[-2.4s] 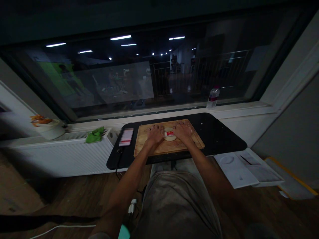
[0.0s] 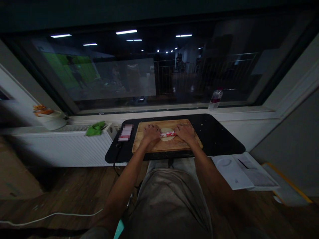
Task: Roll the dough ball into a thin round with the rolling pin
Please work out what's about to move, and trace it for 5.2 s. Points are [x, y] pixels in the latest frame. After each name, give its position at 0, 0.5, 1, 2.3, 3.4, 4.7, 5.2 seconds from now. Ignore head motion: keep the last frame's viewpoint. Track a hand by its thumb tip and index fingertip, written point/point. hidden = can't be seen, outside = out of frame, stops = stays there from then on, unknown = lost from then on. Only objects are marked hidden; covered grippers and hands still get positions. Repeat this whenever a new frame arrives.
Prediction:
left hand: [158, 129]/[156, 128] [159, 133]/[158, 131] [159, 133]/[159, 131] [158, 131]/[157, 131] [162, 132]/[159, 133] [164, 134]/[161, 127] [159, 128]/[157, 123]
right hand: [176, 127]/[176, 128] [178, 128]/[178, 131] [180, 131]/[180, 129] [175, 126]/[174, 125] [176, 125]/[173, 125] [177, 127]/[177, 123] [175, 124]/[174, 122]

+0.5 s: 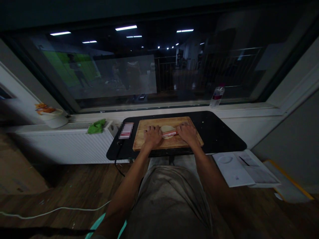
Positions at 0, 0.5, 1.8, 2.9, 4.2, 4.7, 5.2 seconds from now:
left hand: [159, 130]/[158, 129] [160, 131]/[160, 129] [159, 129]/[158, 129] [163, 130]/[160, 131] [165, 131]/[162, 124] [160, 126]/[158, 121] [161, 129]/[159, 125]
right hand: [179, 126]/[179, 129] [181, 129]/[181, 127] [176, 123]/[174, 122] stops

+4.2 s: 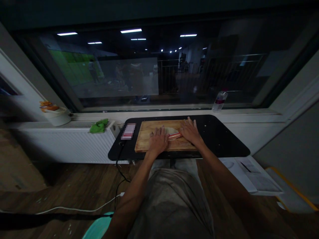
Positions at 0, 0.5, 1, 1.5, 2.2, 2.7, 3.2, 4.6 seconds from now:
left hand: [167, 134]/[164, 127] [162, 128]/[160, 123] [163, 131]/[161, 127] [165, 133]/[163, 131] [166, 136]/[165, 132] [164, 134]/[163, 131] [163, 132]/[161, 130] [169, 135]/[169, 133]
right hand: [180, 128]/[180, 123] [178, 125]/[177, 122] [178, 126]/[177, 124] [181, 128]/[180, 128] [182, 131]/[179, 130] [180, 127]/[179, 126] [177, 122]/[177, 122] unknown

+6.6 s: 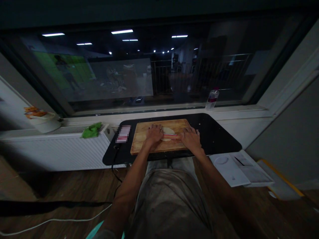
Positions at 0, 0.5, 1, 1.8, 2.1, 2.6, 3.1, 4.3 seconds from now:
wooden rolling pin with red label: [171, 137] [171, 138] [171, 139] [169, 140] [168, 139] [167, 125] [168, 124] [170, 133]
left hand: [160, 129]/[160, 126] [160, 129]/[162, 127] [161, 129]/[162, 128] [161, 138]/[161, 135] [160, 141]/[160, 137] [153, 131]/[151, 126] [167, 136]/[168, 129] [161, 130]/[163, 127]
right hand: [182, 132]/[181, 132] [183, 135]/[181, 133] [182, 137]/[180, 136] [181, 134]/[178, 135] [175, 139]/[174, 133] [176, 128]/[176, 127] [176, 128]/[176, 126] [176, 127]/[177, 122]

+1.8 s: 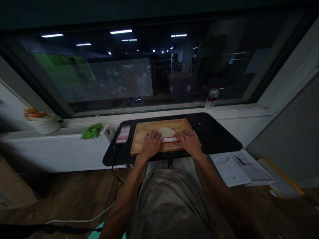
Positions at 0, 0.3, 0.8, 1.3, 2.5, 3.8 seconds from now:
wooden rolling pin with red label: [170, 139] [168, 139] [167, 125] [168, 124] [170, 132] [171, 137]
left hand: [161, 137]/[162, 135] [160, 141]/[161, 137] [153, 131]/[151, 126] [167, 136]/[169, 129] [161, 129]/[163, 127] [161, 133]/[162, 133]
right hand: [181, 133]/[179, 135] [175, 139]/[175, 133] [177, 127]/[177, 126] [177, 127]/[177, 126] [176, 126]/[177, 121] [182, 131]/[181, 132]

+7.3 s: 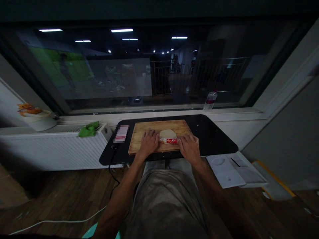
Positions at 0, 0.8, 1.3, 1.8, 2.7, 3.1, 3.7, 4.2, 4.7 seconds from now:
wooden rolling pin with red label: [168, 141] [168, 128] [168, 125] [168, 125] [169, 125] [169, 125] [167, 128] [168, 131] [169, 132]
left hand: [158, 135]/[159, 133] [158, 129]/[156, 122] [175, 139]/[165, 127] [175, 140]/[173, 132] [169, 141]/[168, 134] [168, 142]/[170, 140] [162, 139]/[163, 141] [158, 126]/[160, 120] [162, 130]/[162, 127]
right hand: [179, 138]/[178, 138] [182, 121]/[182, 124] [184, 121]/[183, 124] [184, 122]/[183, 125] [184, 122]/[183, 126] [184, 122]/[183, 125] [182, 123]/[183, 128] [180, 126]/[181, 128] [178, 126]/[178, 124]

